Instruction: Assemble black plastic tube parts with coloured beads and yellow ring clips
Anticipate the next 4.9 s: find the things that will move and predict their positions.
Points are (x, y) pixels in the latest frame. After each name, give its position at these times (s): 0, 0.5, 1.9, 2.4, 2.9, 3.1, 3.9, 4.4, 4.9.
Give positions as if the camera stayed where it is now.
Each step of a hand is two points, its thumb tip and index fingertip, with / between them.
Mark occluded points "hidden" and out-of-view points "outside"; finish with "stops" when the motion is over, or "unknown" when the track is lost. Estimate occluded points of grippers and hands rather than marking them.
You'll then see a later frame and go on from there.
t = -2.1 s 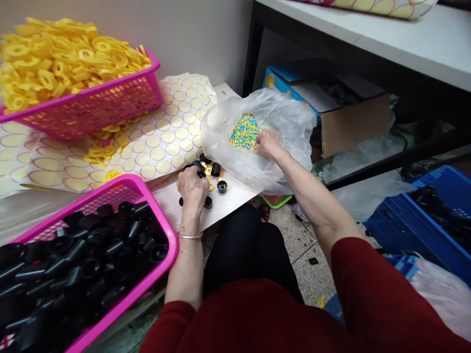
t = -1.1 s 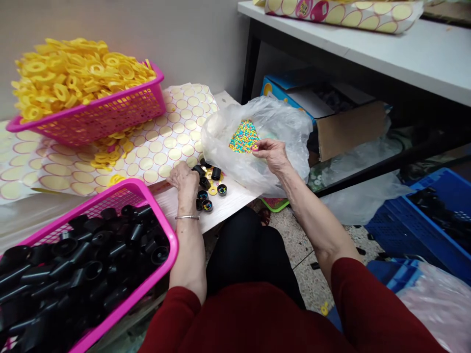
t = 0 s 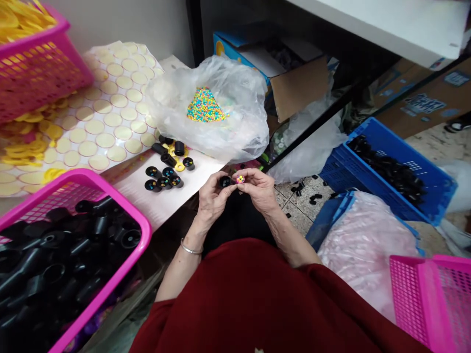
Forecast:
small pink scoop: (240, 178) (240, 192) (201, 181) (213, 122) (207, 120) (204, 119) (215, 118) (209, 115) (208, 114)
black plastic tube part: (225, 181) (233, 192) (200, 189) (177, 185) stops
left hand: (235, 186)/(227, 176) (241, 193)/(238, 183) (208, 190)/(201, 183) (185, 182)/(175, 179) (173, 163)/(165, 162) (171, 160)/(167, 159) (153, 155)/(149, 153) (164, 151)/(161, 155) (159, 150)/(158, 147)
right hand: (235, 184)/(238, 176) (242, 192)/(236, 193) (204, 184)/(198, 185) (210, 123)/(209, 123) (208, 127)/(204, 127) (206, 122)/(203, 121) (215, 122)/(211, 122) (204, 121)/(205, 116) (206, 118)/(209, 113)

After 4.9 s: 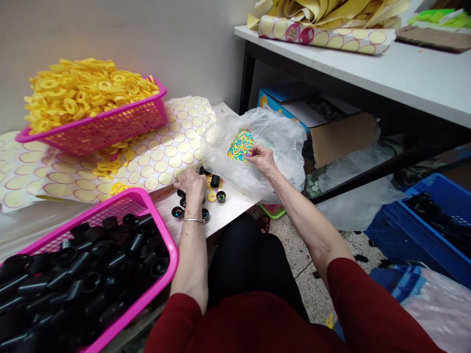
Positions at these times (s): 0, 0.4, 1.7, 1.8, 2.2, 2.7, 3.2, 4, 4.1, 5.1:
small pink scoop: (249, 154) (238, 171) (253, 160) (254, 159) (245, 155) (252, 157) (251, 169) hidden hidden (247, 215)
black plastic tube part: (204, 179) (212, 180) (198, 231) (193, 226) (190, 215) stops
black plastic tube part: (215, 181) (215, 181) (215, 181) (215, 181) (215, 181) (216, 185) (217, 190) (233, 217) (233, 217) (237, 224)
left hand: (199, 178)/(199, 175) (215, 182)/(209, 174) (201, 231)/(196, 226) (198, 225)/(192, 220) (205, 228)/(201, 220) (216, 181)/(216, 181) (225, 193)/(219, 187) (229, 208)/(229, 210) (230, 210)/(229, 209) (238, 226)/(236, 220)
right hand: (246, 157)/(249, 153) (235, 176)/(235, 169) unknown

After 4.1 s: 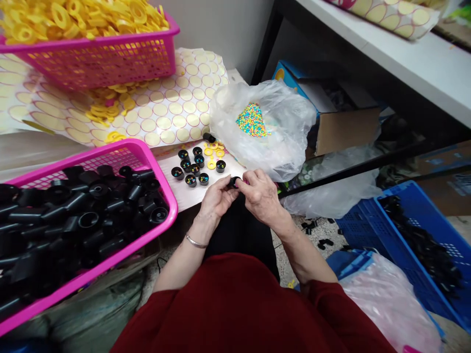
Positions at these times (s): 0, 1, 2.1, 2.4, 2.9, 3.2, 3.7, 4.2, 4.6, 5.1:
small pink scoop: hidden (248, 181) (255, 132) (255, 132) (255, 132) (255, 132) (254, 127) (254, 134) (256, 130) (259, 124)
black plastic tube part: (233, 182) (237, 189) (196, 186) stops
black plastic tube part: (209, 137) (209, 137) (209, 137) (207, 137) (226, 177) (231, 180) (234, 182) (234, 184) (236, 180) (239, 159)
left hand: (230, 176)/(231, 175) (237, 191)/(236, 186) (201, 188)/(193, 184) (201, 194)/(186, 186) (231, 181)/(225, 169) (239, 185)/(231, 174) (242, 186)/(236, 178) (241, 188)/(236, 180) (243, 183)/(236, 175) (247, 162)/(243, 155)
right hand: (245, 185)/(234, 186) (247, 183)/(241, 180) (209, 143)/(205, 140) (208, 142)/(206, 141) (227, 162)/(231, 168) (261, 128)/(257, 132) (253, 134)/(249, 133) (253, 135)/(252, 136) (250, 132)/(244, 133) (256, 127)/(258, 123)

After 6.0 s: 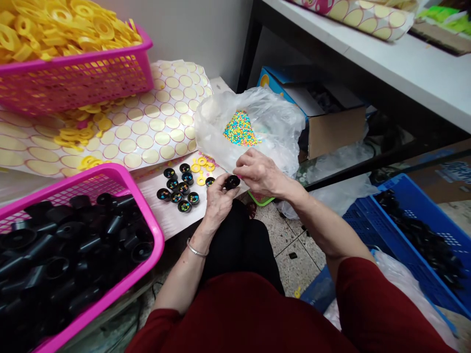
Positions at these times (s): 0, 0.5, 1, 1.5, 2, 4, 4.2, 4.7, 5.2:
black plastic tube part: (231, 182) (228, 204) (227, 229) (261, 238) (291, 246) (223, 193) (221, 191) (214, 195) (212, 193)
left hand: (239, 188)/(234, 175) (236, 209)/(229, 199) (228, 230)/(226, 219) (176, 247)/(174, 237) (191, 245)/(190, 239) unknown
right hand: (238, 175)/(236, 180) (240, 165)/(240, 159) (224, 233)/(219, 221) (252, 239)/(256, 224) (280, 246)/(284, 228) (220, 199)/(218, 190) (218, 196)/(215, 182) (205, 205)/(215, 176) (208, 202)/(209, 178)

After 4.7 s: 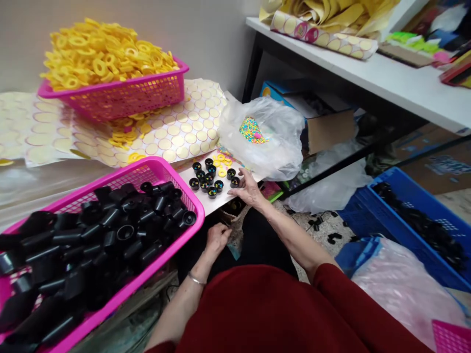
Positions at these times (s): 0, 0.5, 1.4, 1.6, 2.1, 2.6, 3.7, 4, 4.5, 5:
left hand: (230, 228)/(231, 233) (227, 231)/(226, 234) (227, 227)/(227, 231) (229, 218)/(233, 213) (239, 207)/(242, 203) (235, 188)/(230, 182) (239, 183)/(234, 177) (240, 182)/(234, 176) (238, 184)/(235, 178) (237, 186)/(236, 179)
right hand: (228, 191)/(235, 167) (230, 189)/(229, 170) (228, 188)/(229, 180) (244, 172)/(243, 167) (242, 165)/(233, 166) (236, 160)/(232, 162) (242, 173)/(239, 177) (242, 174)/(239, 178) (238, 177)/(236, 181) (237, 178)/(237, 185)

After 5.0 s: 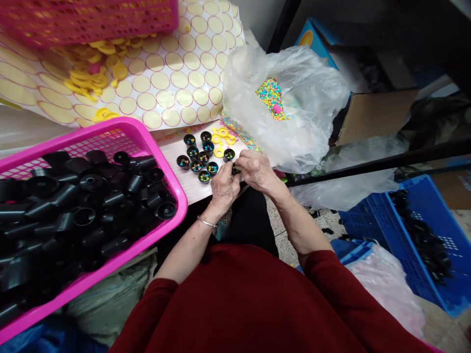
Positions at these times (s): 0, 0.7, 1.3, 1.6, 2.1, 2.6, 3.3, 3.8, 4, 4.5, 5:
left hand: (235, 172)/(236, 164) (235, 171)/(232, 165) (233, 178)/(228, 160) (243, 171)/(227, 156) (242, 165)/(226, 149) (240, 165)/(227, 149) (241, 167)/(225, 151) (231, 189)/(225, 174) (224, 194)/(223, 183) (213, 188)/(199, 181) (207, 178)/(191, 169)

